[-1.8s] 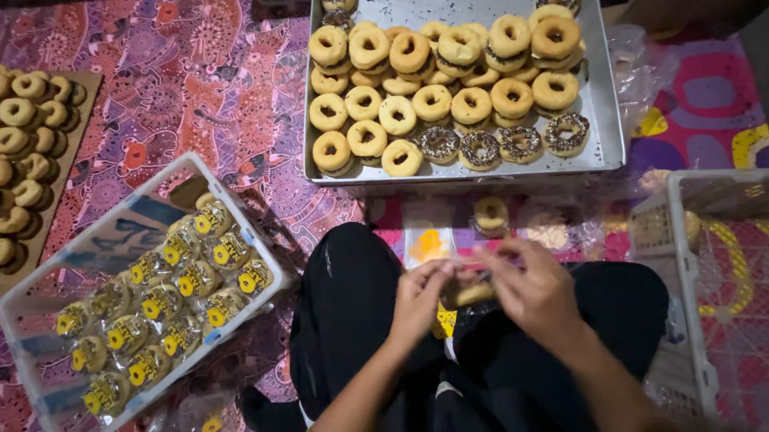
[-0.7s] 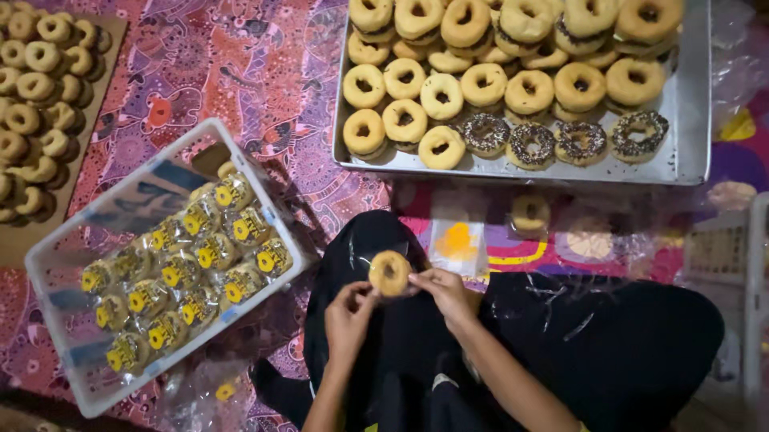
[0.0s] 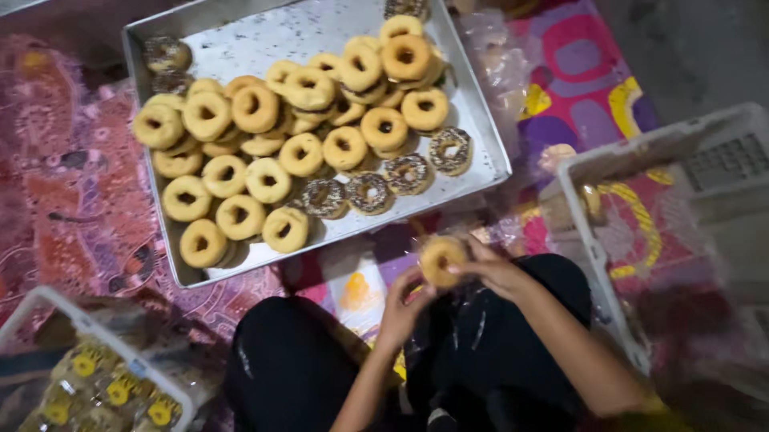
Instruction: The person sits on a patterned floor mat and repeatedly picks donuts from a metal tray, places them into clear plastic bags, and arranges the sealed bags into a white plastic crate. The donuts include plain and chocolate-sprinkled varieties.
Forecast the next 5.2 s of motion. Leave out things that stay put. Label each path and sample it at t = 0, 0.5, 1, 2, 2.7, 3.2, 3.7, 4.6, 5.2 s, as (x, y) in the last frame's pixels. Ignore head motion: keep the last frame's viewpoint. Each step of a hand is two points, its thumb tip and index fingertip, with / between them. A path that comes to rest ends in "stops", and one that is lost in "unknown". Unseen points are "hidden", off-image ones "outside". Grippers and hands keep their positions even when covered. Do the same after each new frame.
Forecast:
donut in clear bag: (442, 260) (669, 185) hidden hidden hidden hidden hidden hidden hidden
donut in clear bag: (539, 220) (641, 191) hidden hidden hidden hidden hidden hidden hidden
pale donut with sprinkled side: (286, 229) (286, 229) (286, 229) (280, 236) (341, 347) (359, 390) outside (303, 392) (379, 258)
clear bag with yellow label: hidden hidden hidden (231, 322) (301, 334) (343, 408) outside (292, 397) (376, 260)
left hand: (430, 292)/(424, 273) (373, 319)/(371, 297) (342, 305)/(315, 278) (221, 309)/(233, 291) (318, 336)/(319, 312) (328, 364)/(346, 350) (359, 404)/(380, 399) (263, 389)/(272, 380) (325, 337)/(314, 312)
right hand: (456, 272)/(451, 241) (633, 202)/(666, 171) (434, 267)/(431, 252) (303, 240)/(282, 238) (353, 357)/(351, 303) (358, 366)/(348, 351) (392, 390)/(370, 370) (325, 345)/(321, 347) (388, 256)/(401, 248)

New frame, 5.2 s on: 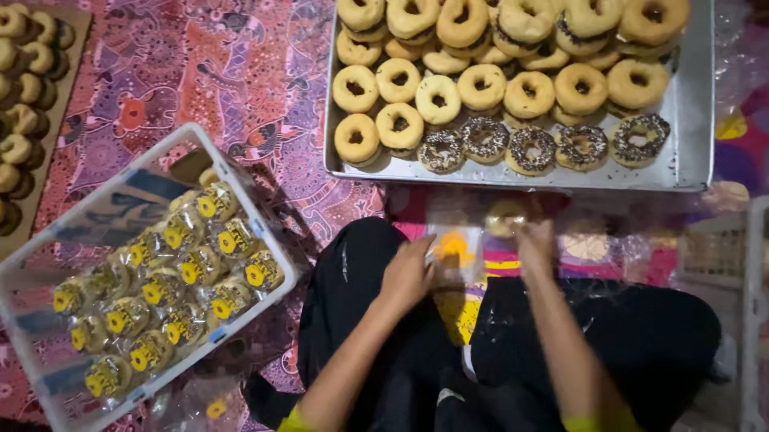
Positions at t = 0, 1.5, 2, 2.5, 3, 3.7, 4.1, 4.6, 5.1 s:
pale donut with sprinkled side: (506, 218) (532, 225) (532, 225) (532, 225) (532, 225) (532, 225) (532, 225) hidden hidden
golden donut with sprinkled side: (399, 125) (453, 273) (477, 275) (510, 320) (502, 399) (486, 394) (388, 280) (519, 226) (545, 226)
clear bag with yellow label: (506, 218) (532, 225) (532, 225) (532, 225) (532, 225) (532, 225) (532, 225) hidden hidden
clear bag with yellow label: hidden (393, 213) (468, 252) (507, 315) (510, 382) (485, 395) (388, 280) (519, 226) (545, 226)
left hand: (432, 268)/(429, 242) (373, 204)/(400, 187) (471, 257)/(484, 253) (485, 279)/(467, 251) (494, 363)/(507, 352) (471, 351)/(507, 354) (371, 319)/(370, 315) (438, 300)/(444, 267) (456, 264)/(467, 275)
right hand: (514, 220)/(530, 218) (474, 254)/(445, 237) (494, 289)/(515, 241) (526, 296)/(525, 287) (569, 360)/(570, 351) (473, 395)/(472, 376) (427, 306)/(426, 302) (526, 231)/(545, 223) (478, 310)/(477, 290)

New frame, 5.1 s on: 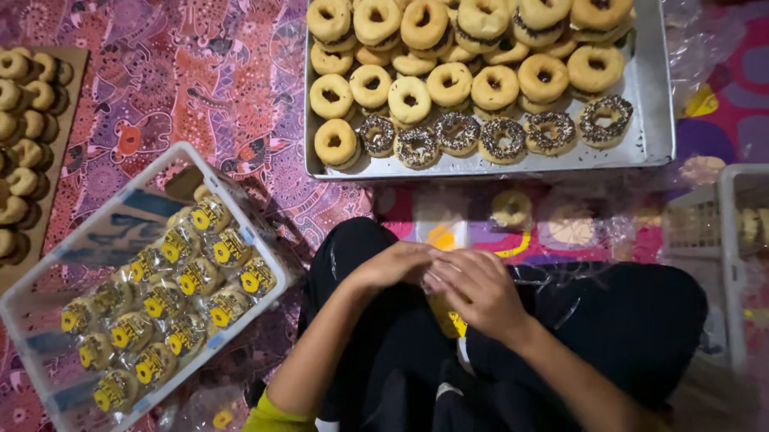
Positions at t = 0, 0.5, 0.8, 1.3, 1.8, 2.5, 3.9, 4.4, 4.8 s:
chocolate sprinkled donut: (604, 120) (604, 120) (604, 120) (554, 217) (477, 234) (499, 351) (369, 283) (500, 239) (540, 226)
clear bag with yellow label: hidden (450, 268) (415, 232) (453, 213) (470, 237) (504, 360) (365, 279) (503, 235) (561, 219)
left hand: (430, 252)/(442, 264) (453, 270)/(447, 256) (397, 227)/(418, 224) (429, 212)/(457, 205) (471, 237)/(472, 228) (487, 327)/(491, 327) (350, 298)/(349, 295) (475, 246)/(474, 238) (528, 231)/(524, 219)
right hand: (448, 288)/(443, 268) (464, 304)/(467, 291) (529, 227)/(528, 204) (550, 252)/(636, 161) (495, 275)/(555, 227) (532, 311)/(530, 295) (392, 273)/(391, 276) (517, 243)/(514, 240) (552, 232)/(558, 212)

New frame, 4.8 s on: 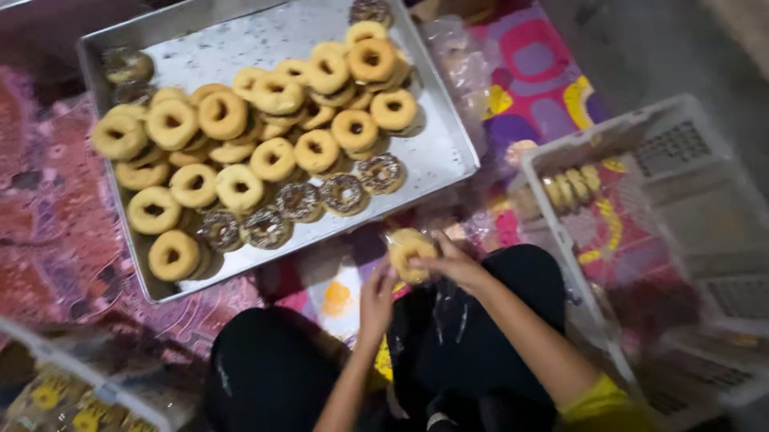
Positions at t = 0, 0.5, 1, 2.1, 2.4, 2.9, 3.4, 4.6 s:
chocolate sprinkled donut: (411, 254) (644, 168) (628, 169) (628, 169) (628, 169) (628, 169) (628, 169) hidden
chocolate sprinkled donut: (381, 173) (381, 173) (381, 173) (381, 173) (397, 178) (382, 300) (360, 318) (385, 428)
clear bag with yellow label: (411, 254) (647, 161) (623, 156) hidden hidden hidden hidden hidden
clear bag with yellow label: hidden hidden hidden (250, 334) (293, 295) (308, 314) (318, 330) outside
left hand: (393, 272)/(390, 258) (339, 322)/(334, 303) (273, 333)/(268, 318) (207, 324)/(228, 300) (250, 293)/(275, 269) (258, 318)/(289, 291) (321, 324)/(321, 304) outside/(375, 430)
right hand: (417, 262)/(419, 238) (617, 173)/(651, 151) (520, 212)/(517, 197) (364, 227)/(366, 204) (385, 224)/(388, 152) (372, 338)/(413, 293) (365, 366)/(394, 302) (391, 419)/(360, 385)

